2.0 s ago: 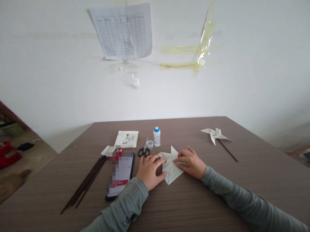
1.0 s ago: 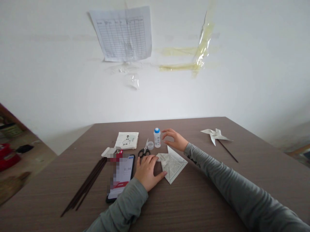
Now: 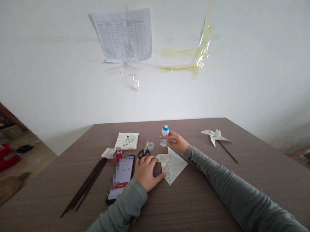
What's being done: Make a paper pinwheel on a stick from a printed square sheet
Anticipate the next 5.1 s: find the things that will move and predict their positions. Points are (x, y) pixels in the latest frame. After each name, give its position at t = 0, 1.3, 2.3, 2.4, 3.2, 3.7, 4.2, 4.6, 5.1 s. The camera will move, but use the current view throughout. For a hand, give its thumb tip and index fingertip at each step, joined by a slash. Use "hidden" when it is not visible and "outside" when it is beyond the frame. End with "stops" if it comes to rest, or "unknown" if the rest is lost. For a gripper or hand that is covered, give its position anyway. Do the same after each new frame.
glue bottle with blue top: (165, 136) (180, 144) (174, 150) (174, 150) (172, 151) (172, 152) (178, 147) (183, 146) (181, 139)
right hand: (166, 142)/(157, 139) (171, 151)/(174, 151) (169, 158)/(170, 155) (169, 158)/(170, 156) (168, 160)/(172, 158) (168, 160)/(172, 158) (169, 153)/(172, 152) (175, 147)/(173, 139) (181, 140)/(177, 135)

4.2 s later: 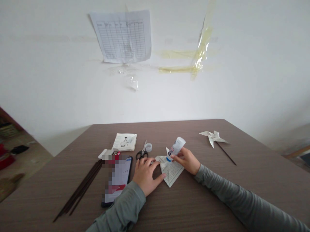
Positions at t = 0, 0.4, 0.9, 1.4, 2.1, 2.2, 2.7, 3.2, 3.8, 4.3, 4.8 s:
glue bottle with blue top: (176, 149) (181, 148) (179, 141) (177, 142) (177, 142) (177, 142) (166, 137) (157, 140) stops
left hand: (164, 174)/(161, 164) (163, 174)/(160, 164) (162, 175)/(160, 165) (163, 175)/(160, 164) (162, 175)/(160, 165) (162, 175)/(160, 165) (159, 174)/(158, 163) stops
right hand: (167, 155)/(170, 154) (173, 149)/(171, 140) (179, 142)/(175, 137) (180, 147)/(170, 143) (174, 148)/(179, 141) (173, 148)/(177, 142) (161, 144)/(164, 138) (152, 147)/(156, 141) (153, 148)/(154, 139) (167, 158)/(168, 155) (168, 178)/(166, 173)

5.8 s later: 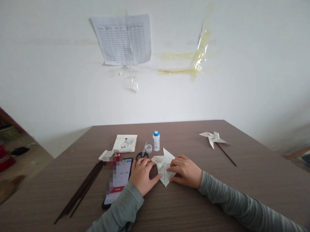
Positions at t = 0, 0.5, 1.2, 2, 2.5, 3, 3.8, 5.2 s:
left hand: (158, 174)/(156, 166) (158, 174)/(156, 166) (158, 174)/(156, 164) (160, 177)/(160, 165) (161, 177)/(162, 163) (161, 178)/(164, 165) stops
right hand: (168, 180)/(165, 172) (166, 175)/(163, 174) (169, 169)/(165, 173) (169, 165)/(165, 167) (169, 166)/(166, 169) (169, 167)/(166, 169) stops

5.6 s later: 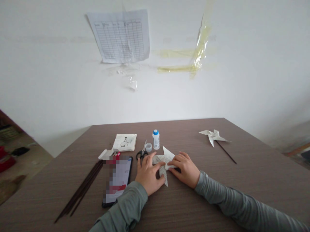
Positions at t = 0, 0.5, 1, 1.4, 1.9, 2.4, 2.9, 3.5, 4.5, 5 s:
left hand: (161, 177)/(165, 165) (161, 176)/(164, 162) (160, 176)/(165, 164) (160, 176)/(164, 164) (160, 176)/(164, 165) (160, 176)/(164, 165) (160, 176)/(163, 163) (159, 176)/(161, 161) stops

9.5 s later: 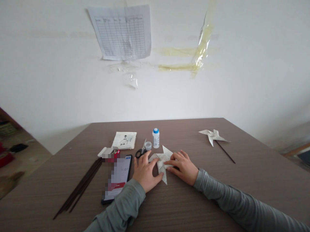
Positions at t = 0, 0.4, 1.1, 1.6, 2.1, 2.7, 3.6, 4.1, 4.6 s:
right hand: (167, 166)/(162, 164) (167, 167)/(163, 165) (166, 166)/(161, 162) (165, 168)/(161, 164) (165, 168)/(160, 164) (165, 166)/(161, 162) (167, 164)/(163, 163) (166, 166)/(162, 165) (169, 160)/(166, 160)

